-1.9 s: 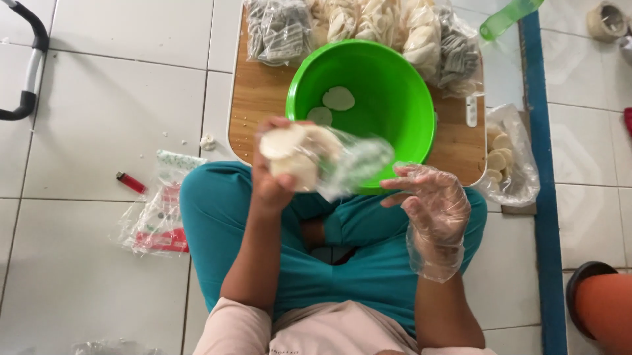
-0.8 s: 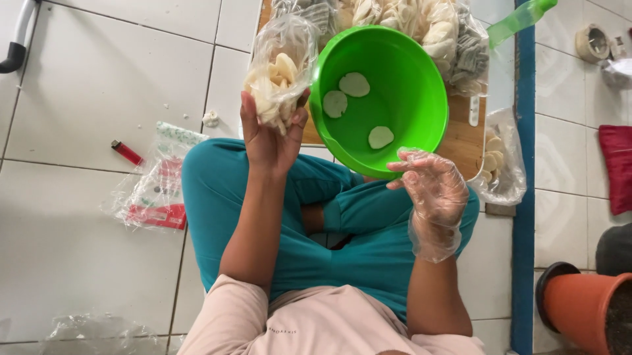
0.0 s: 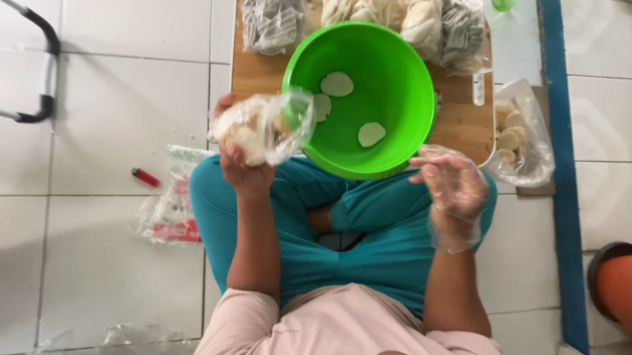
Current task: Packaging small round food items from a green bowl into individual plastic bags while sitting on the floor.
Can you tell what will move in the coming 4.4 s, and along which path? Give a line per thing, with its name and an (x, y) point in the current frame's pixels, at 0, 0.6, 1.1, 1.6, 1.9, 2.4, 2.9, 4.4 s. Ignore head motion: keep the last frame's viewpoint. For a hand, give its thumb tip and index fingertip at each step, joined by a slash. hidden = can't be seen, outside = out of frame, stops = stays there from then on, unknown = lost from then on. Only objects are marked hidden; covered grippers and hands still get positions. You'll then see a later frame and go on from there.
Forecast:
clear plastic bag of round white slices: (261, 128) (212, 206) (139, 277) (108, 311) (97, 323) (78, 347) (146, 292) (266, 116)
left hand: (227, 145)/(225, 96) (184, 207)/(213, 164) (113, 279)/(139, 226) (79, 321)/(96, 257) (68, 333)/(86, 270) outside/(63, 294) (118, 303)/(132, 246) (230, 131)/(231, 89)
right hand: (428, 166)/(434, 161) (554, 187)/(566, 164) (610, 217)/outside outside outside outside outside (372, 129)/(365, 108)

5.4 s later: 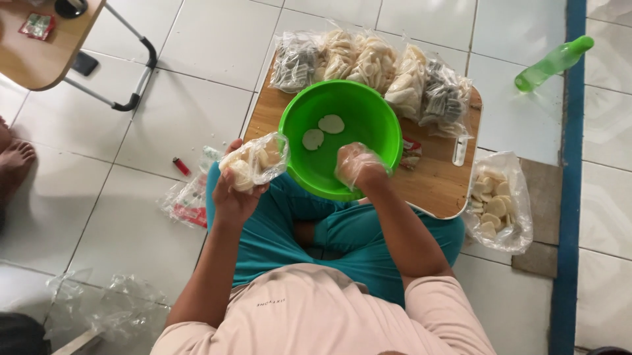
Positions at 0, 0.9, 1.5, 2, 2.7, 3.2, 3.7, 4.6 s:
clear plastic bag of round white slices: (255, 162) (267, 177) (291, 185) (297, 188) (304, 171) (308, 166) (313, 175) (314, 180)
round white food slice: hidden (329, 161) (313, 166) hidden hidden hidden hidden hidden
left hand: (224, 172)/(236, 142) (236, 183)/(245, 158) (280, 198)/(273, 164) (300, 210)/(268, 164) (309, 192)/(279, 143) (300, 176)/(287, 139) (297, 178)/(302, 150) (321, 201)/(307, 167)
right hand: (343, 167)/(346, 169) (348, 182)/(344, 182) (340, 205)/(337, 193) (319, 214)/(318, 190) (319, 197)/(325, 176) (317, 191)/(329, 175) (336, 181)/(338, 173) (337, 193)/(338, 170)

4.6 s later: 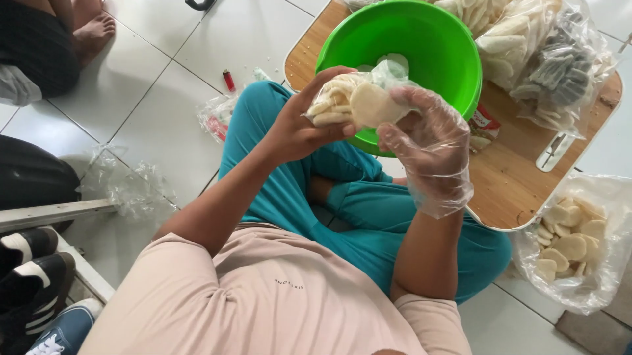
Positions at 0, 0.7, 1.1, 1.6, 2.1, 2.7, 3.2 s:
clear plastic bag of round white slices: (355, 100) (347, 114) (336, 108) (331, 112) (345, 104) (322, 107) (272, 105)
left hand: (356, 137)/(353, 77) (330, 127)/(334, 71) (337, 140)/(331, 75) (337, 141)/(327, 78) (334, 119)/(328, 70) (322, 133)/(321, 89) (251, 94)/(282, 93)
right hand: (383, 131)/(398, 96) (377, 130)/(388, 112) (370, 119)/(380, 106) (362, 124)/(375, 109) (387, 110)/(390, 106) (340, 133)/(347, 107) (355, 87)/(362, 72)

